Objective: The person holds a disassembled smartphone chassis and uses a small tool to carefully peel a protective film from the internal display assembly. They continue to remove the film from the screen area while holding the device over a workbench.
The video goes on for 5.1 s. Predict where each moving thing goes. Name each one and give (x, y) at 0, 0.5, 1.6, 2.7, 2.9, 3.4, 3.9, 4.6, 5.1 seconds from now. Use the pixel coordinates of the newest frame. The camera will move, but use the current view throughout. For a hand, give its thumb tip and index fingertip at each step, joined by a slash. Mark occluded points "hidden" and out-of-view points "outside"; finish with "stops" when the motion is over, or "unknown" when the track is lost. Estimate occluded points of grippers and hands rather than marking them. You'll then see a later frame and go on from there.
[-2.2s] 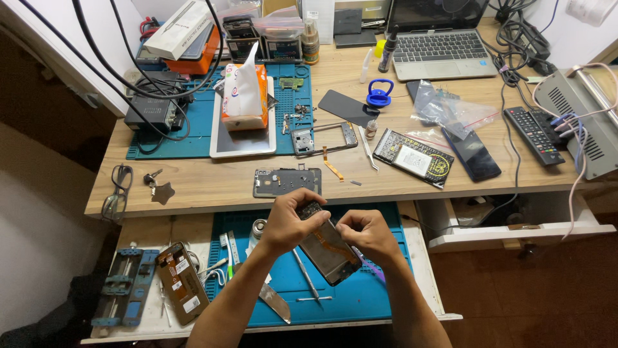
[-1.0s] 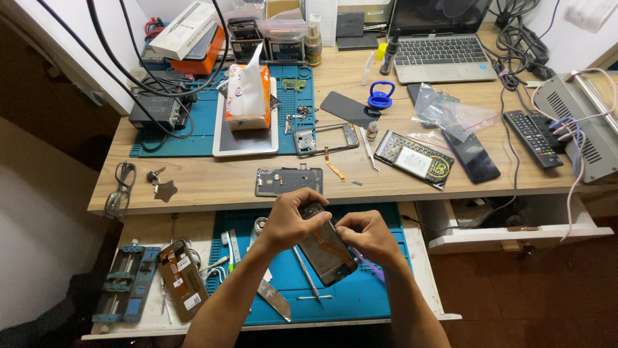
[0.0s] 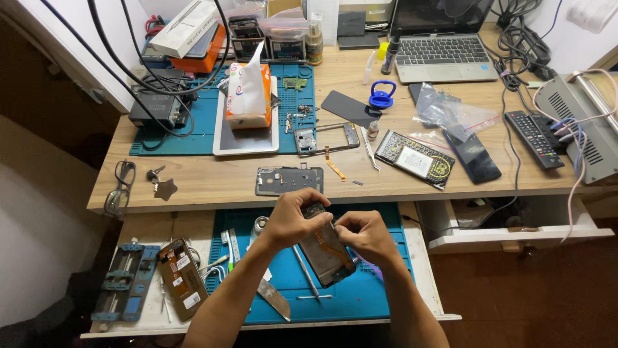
smartphone chassis with orange flex cable: (325, 246) (324, 246) (325, 247) (315, 235) (315, 235) (319, 238) (317, 233) (306, 230) (310, 230)
left hand: (328, 217)/(329, 206) (327, 216)/(328, 205) (326, 215)/(328, 205) (317, 207)/(316, 196) (318, 207)/(317, 196) (319, 208)/(319, 198) (319, 202)/(318, 191) (308, 199)/(306, 186) (307, 197)/(304, 186)
right hand: (337, 229)/(330, 231) (334, 226)/(329, 231) (334, 220)/(330, 229) (335, 233)/(328, 232) (336, 232)/(328, 233) (337, 229)/(334, 239) (338, 231)/(330, 234) (332, 238)/(317, 223) (345, 224)/(327, 219)

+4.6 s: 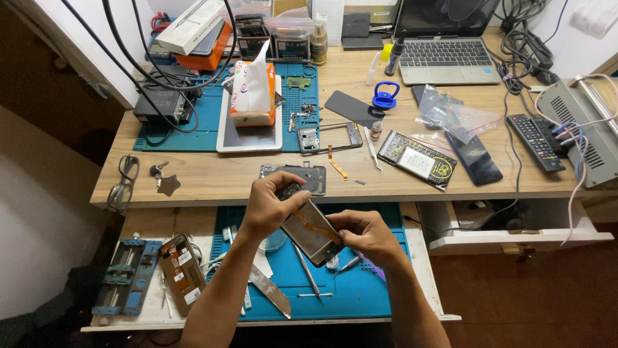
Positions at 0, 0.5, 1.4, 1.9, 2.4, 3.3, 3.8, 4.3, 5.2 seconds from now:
smartphone chassis with orange flex cable: (309, 226) (313, 226) (332, 245) (326, 242) (329, 243) (323, 215) (314, 215) (281, 195) (280, 205)
left hand: (311, 196)/(310, 183) (311, 194)/(309, 183) (332, 213)/(332, 202) (326, 210)/(326, 198) (330, 214)/(330, 203) (273, 175)/(300, 169) (287, 186)/(322, 180) (252, 170)/(278, 158) (250, 187)/(269, 170)
right hand: (335, 235)/(320, 220) (348, 221)/(330, 216) (335, 218)/(347, 237) (339, 224)/(331, 229) (339, 224)/(338, 233) (347, 213)/(334, 210) (336, 211)/(324, 209) (361, 195)/(346, 192) (319, 221)/(319, 204)

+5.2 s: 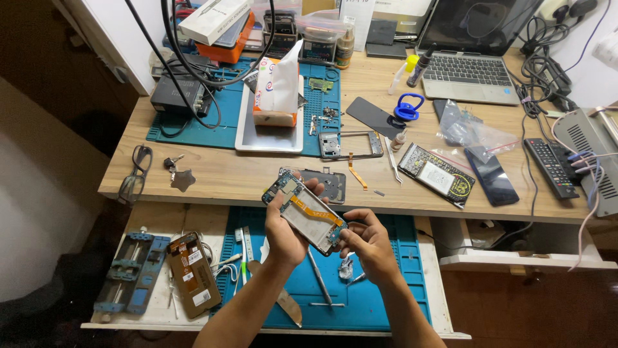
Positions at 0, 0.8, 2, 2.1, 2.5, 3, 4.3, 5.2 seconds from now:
silver phone battery: (436, 177) (436, 177) (436, 177) (437, 175) (440, 175) (392, 208) (329, 245) (329, 247)
left hand: (278, 192)/(297, 176) (273, 208)/(316, 180) (272, 203)/(316, 183) (273, 202)/(316, 183) (266, 202)/(322, 191) (308, 220)/(328, 196) (288, 220)/(317, 191) (289, 223)/(317, 194)
right hand: (344, 232)/(344, 214) (344, 233)/(353, 221) (434, 191)/(453, 153) (433, 191)/(451, 157) (429, 184)/(453, 157) (391, 218)/(396, 187) (322, 262)/(328, 232) (319, 263)/(333, 220)

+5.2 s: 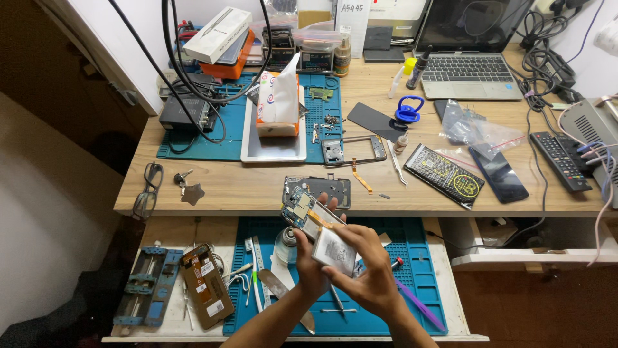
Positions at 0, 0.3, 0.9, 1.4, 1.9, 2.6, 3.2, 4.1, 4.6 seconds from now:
smartphone chassis with orange flex cable: (315, 223) (329, 232) (329, 231) (329, 231) (330, 230) (328, 230) (322, 226) (318, 223) (315, 222)
silver phone battery: (335, 252) (371, 217) (357, 214) (352, 222) (344, 226) (333, 230) (325, 229) (320, 226) (318, 224)
left hand: (295, 231)/(321, 200) (298, 225)/(342, 205) (302, 222)/(334, 210) (301, 221)/(335, 209) (303, 222)/(336, 211) (300, 220)/(337, 206) (290, 216)/(335, 200) (286, 212)/(322, 192) (282, 211)/(317, 192)
right hand: (325, 269)/(336, 226) (360, 228)/(368, 205) (367, 214)/(361, 197) (362, 220)/(358, 203) (354, 223)/(358, 215) (345, 228)/(348, 219) (348, 228)/(342, 215) (357, 226)/(351, 204) (341, 248)/(341, 210)

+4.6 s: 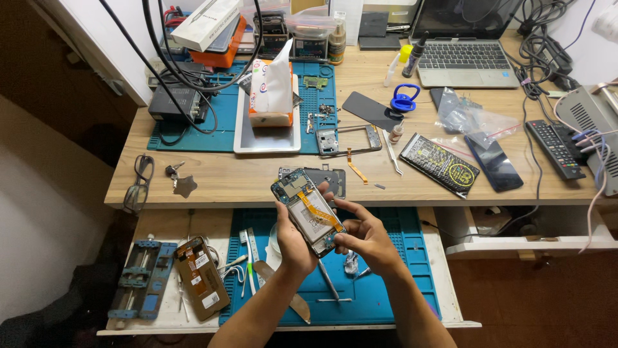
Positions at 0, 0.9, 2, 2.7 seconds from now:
smartphone chassis with orange flex cable: (309, 213) (333, 222) (333, 208) (237, 194)
silver phone battery: (312, 216) (333, 227) (335, 212) (239, 196)
left hand: (275, 203)/(311, 183) (324, 219)/(332, 204) (328, 207)/(325, 193) (231, 195)/(229, 191)
right hand: (336, 239)/(336, 201) (348, 223)/(345, 201) (375, 207)/(369, 188) (395, 208)/(389, 189)

